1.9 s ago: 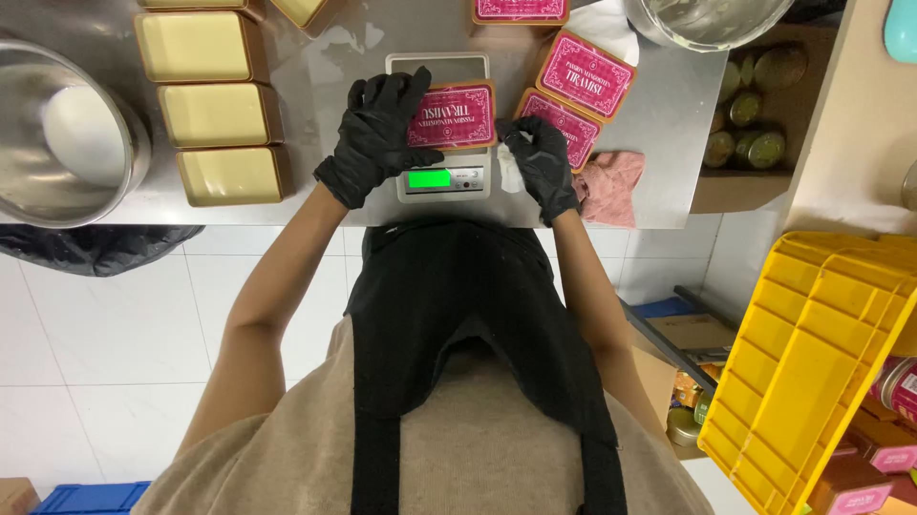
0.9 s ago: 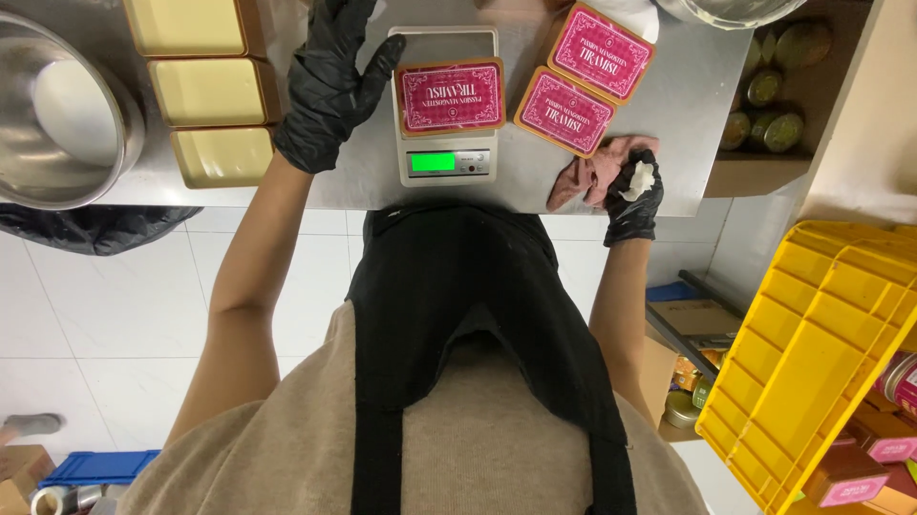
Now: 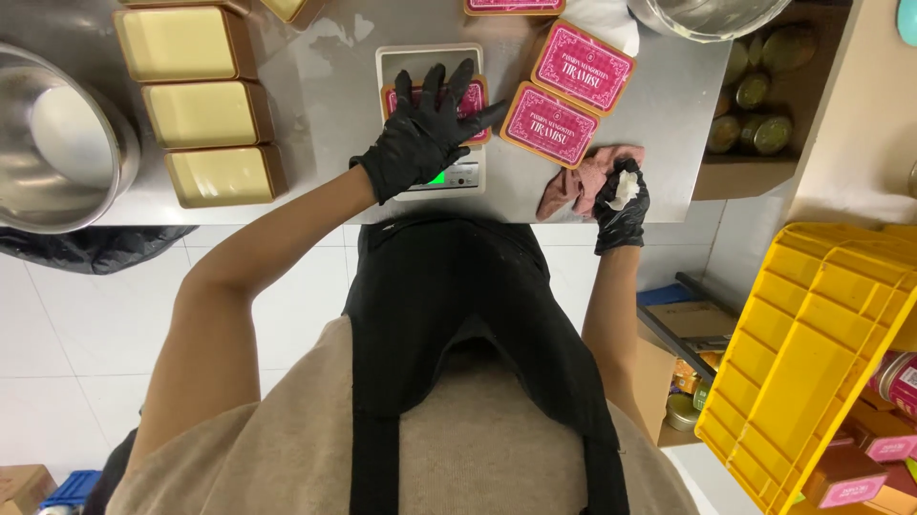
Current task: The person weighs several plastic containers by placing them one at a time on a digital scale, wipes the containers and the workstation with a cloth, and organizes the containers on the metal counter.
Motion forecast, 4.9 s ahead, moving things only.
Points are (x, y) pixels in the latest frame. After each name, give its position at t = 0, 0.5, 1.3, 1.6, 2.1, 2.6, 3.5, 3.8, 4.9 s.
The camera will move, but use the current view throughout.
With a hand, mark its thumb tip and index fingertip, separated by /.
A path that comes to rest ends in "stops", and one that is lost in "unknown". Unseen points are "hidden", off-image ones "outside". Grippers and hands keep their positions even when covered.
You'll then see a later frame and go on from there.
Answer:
tiramisu tin with pink lid: (434, 113) (433, 113) (524, 110) (711, 143) (691, 114) (693, 98) stops
gold tin of cream: (291, 7) (291, 7) (291, 7) (291, 7) (291, 7) outside (425, 61) (425, 69) (466, 196)
crumpled white tissue: (625, 189) (621, 194) (622, 190) (615, 196) (616, 207) (632, 187) (466, 68) (446, 106) hidden
left hand: (471, 150)/(503, 101) (466, 151)/(500, 109) (504, 154)/(554, 47) (665, 166)/(761, 92) (660, 148)/(730, 91) outside (459, 66)/outside (458, 66)/outside (478, 191)/(425, 98)
right hand: (609, 177)/(618, 157) (611, 180)/(613, 166) (621, 175)/(622, 158) (633, 175)/(622, 169) (638, 186)/(624, 180) (645, 167)/(633, 158) (494, 52)/(466, 39) (466, 89)/(440, 75) (471, 114)/(440, 101)

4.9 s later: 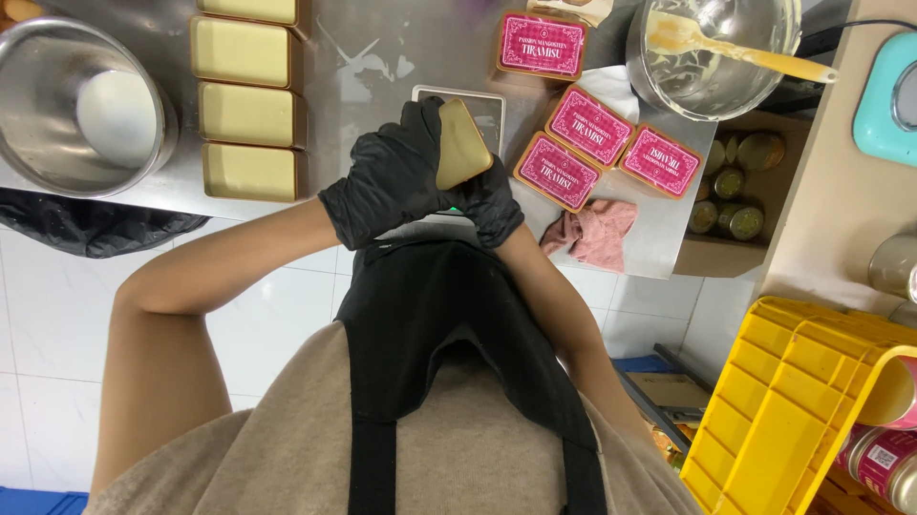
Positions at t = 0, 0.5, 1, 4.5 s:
gold tin of cream: (441, 147) (366, 164) (332, 175) (458, 152)
crumpled white tissue: hidden (489, 131) (417, 135) hidden
left hand: (458, 203)/(423, 111) (390, 205)/(349, 147) (361, 212)/(298, 156) outside
right hand: (462, 143)/(437, 128) (491, 134)/(494, 109) (413, 177)/(399, 135) (601, 232)/(620, 213)

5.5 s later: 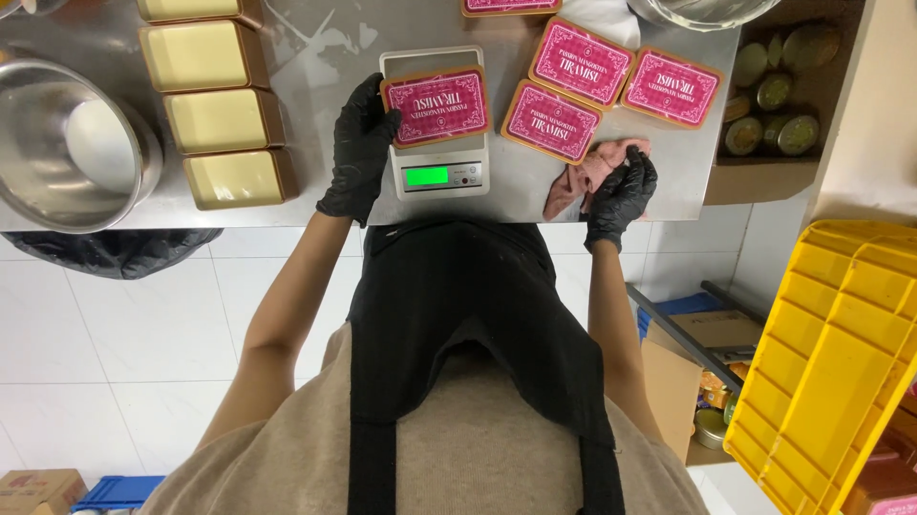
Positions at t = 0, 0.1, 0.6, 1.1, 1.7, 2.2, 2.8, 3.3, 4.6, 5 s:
gold tin of cream: (437, 117) (437, 117) (437, 117) (437, 117) (434, 120) (435, 120) (450, 109) (681, 176) (664, 148) (664, 148)
pink tiramisu lid: (436, 107) (432, 109) (430, 112) (435, 118) (431, 114) (431, 115) (451, 107) (688, 178) (664, 148) (664, 148)
pink cloth: (590, 177) (590, 177) (590, 177) (590, 177) (590, 177) (590, 177) (590, 177) (563, 214) (522, 218) (514, 215)
left hand: (397, 116)/(380, 80) (395, 122)/(372, 81) (469, 158)/(474, 60) (438, 91)/(433, 32) (442, 157)/(463, 77) (451, 157)/(474, 93) (447, 147)/(485, 51) (667, 206)/(768, 146) (287, 154)/(157, 113) (285, 146)/(158, 104)
right hand: (620, 173)/(632, 151) (619, 173)/(632, 151) (619, 173)/(631, 154) (626, 174)/(632, 158) (623, 170)/(631, 154) (621, 173)/(635, 156) (613, 182)/(631, 157) (577, 194)/(586, 186) (566, 193)/(564, 180) (578, 195)/(576, 179)

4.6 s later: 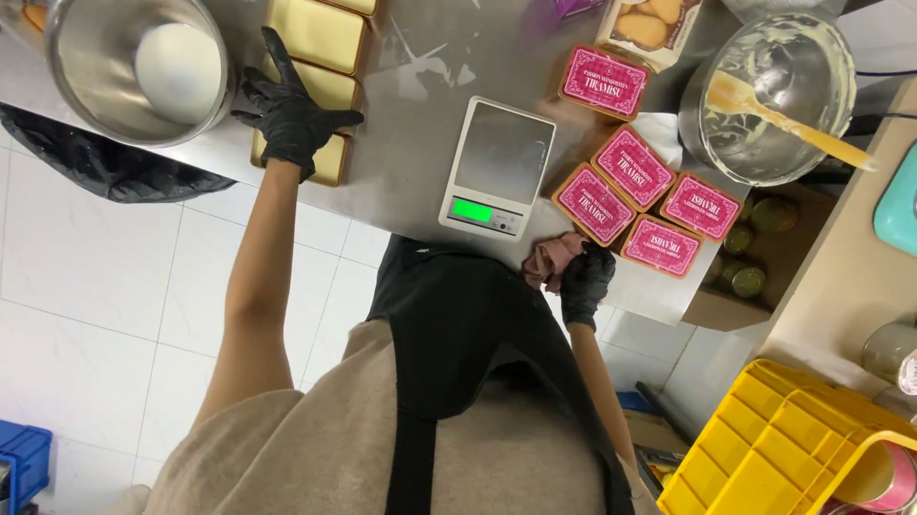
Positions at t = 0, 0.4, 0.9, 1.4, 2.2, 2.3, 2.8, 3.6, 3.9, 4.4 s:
gold tin of cream: (309, 93) (309, 93) (315, 91) (318, 86) (510, 160) (528, 165) (565, 202) (576, 186) (570, 195) (536, 232)
crumpled white tissue: hidden hidden hidden (579, 255) hidden hidden hidden hidden (551, 248) (609, 214)
pink cloth: (553, 260) (559, 252) (569, 246) (646, 316) stops
left hand: (360, 121)/(266, 34) (359, 114)/(270, 27) (358, 114)/(273, 21) (366, 117)/(279, 17) (547, 211)/(516, 87) (545, 220)/(529, 90) (523, 248)/(547, 130) (545, 235)/(534, 145) (533, 240)/(533, 156) (493, 270)/(518, 182)
right hand: (582, 257)/(585, 246) (596, 262)/(599, 247) (597, 260)/(604, 245) (576, 247)/(581, 231) (556, 170)/(518, 150) (575, 169)/(540, 142) (546, 208)/(551, 168) (501, 236)/(518, 187) (526, 224)/(529, 188) (633, 198)/(607, 188)

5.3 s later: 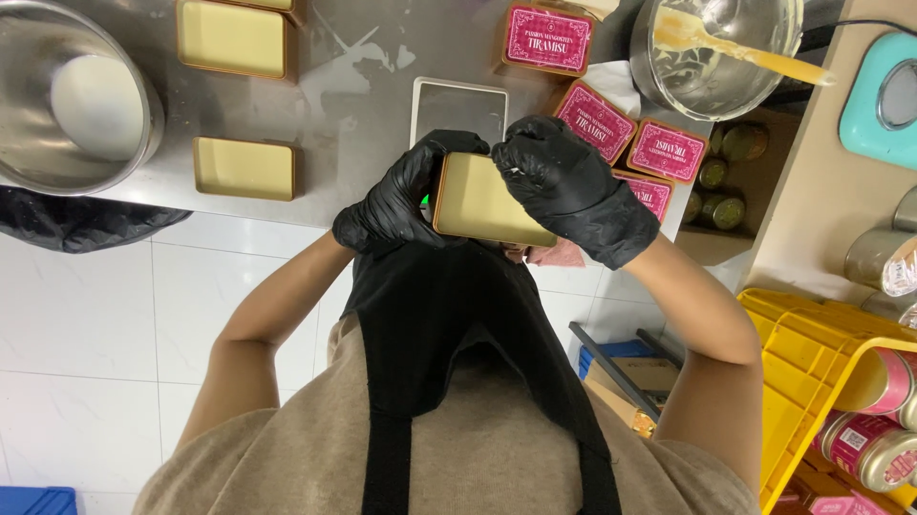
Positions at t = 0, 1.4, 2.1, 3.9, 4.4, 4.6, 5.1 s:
gold tin of cream: (497, 199) (518, 93) (466, 152) (422, 154) stops
crumpled white tissue: (510, 160) (558, 169) (522, 211) (513, 231) (508, 234) (514, 232) (518, 234)
left hand: (460, 244)/(476, 147) (519, 157)/(445, 92) (448, 190)/(428, 115) unknown
right hand: (507, 174)/(499, 158) (533, 144)/(553, 157) (525, 185)/(516, 172) (499, 236)/(531, 221) (492, 239)/(528, 224) (498, 239)/(534, 223) (508, 237)/(536, 218)

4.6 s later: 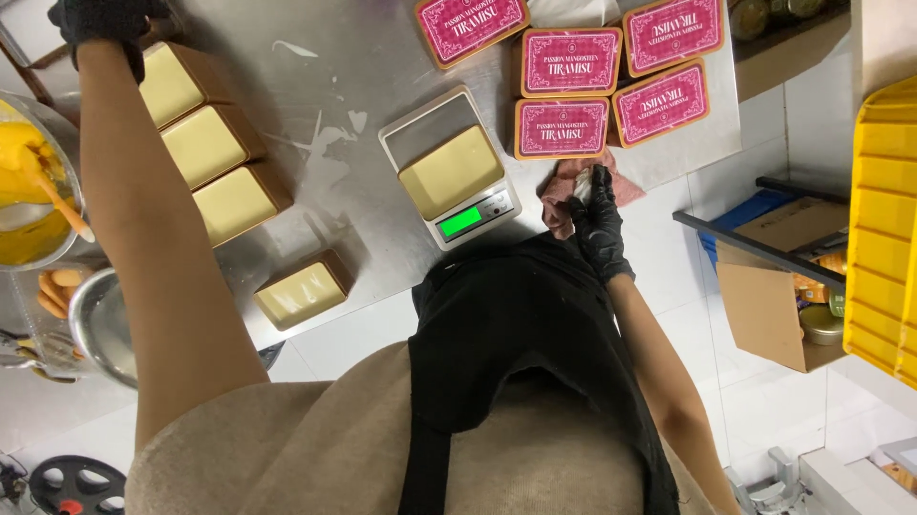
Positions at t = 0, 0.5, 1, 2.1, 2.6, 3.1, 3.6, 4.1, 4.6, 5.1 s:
gold tin of cream: (451, 172) (451, 172) (451, 172) (491, 168) (492, 180) (482, 171) (478, 175) stops
pink tiramisu lid: hidden (481, 153) (499, 163) (496, 171) (491, 177) (480, 168) (477, 173) stops
crumpled white tissue: (583, 183) (587, 181) (607, 180) stops
right hand: (573, 203)/(599, 167) (581, 193)/(598, 160) (611, 195)/(628, 157) (516, 137)/(510, 110) (575, 131)/(570, 103) (514, 146)/(508, 127) (511, 158)/(503, 131) (594, 140)/(584, 121) (633, 127)/(626, 105) (633, 136)/(629, 112)

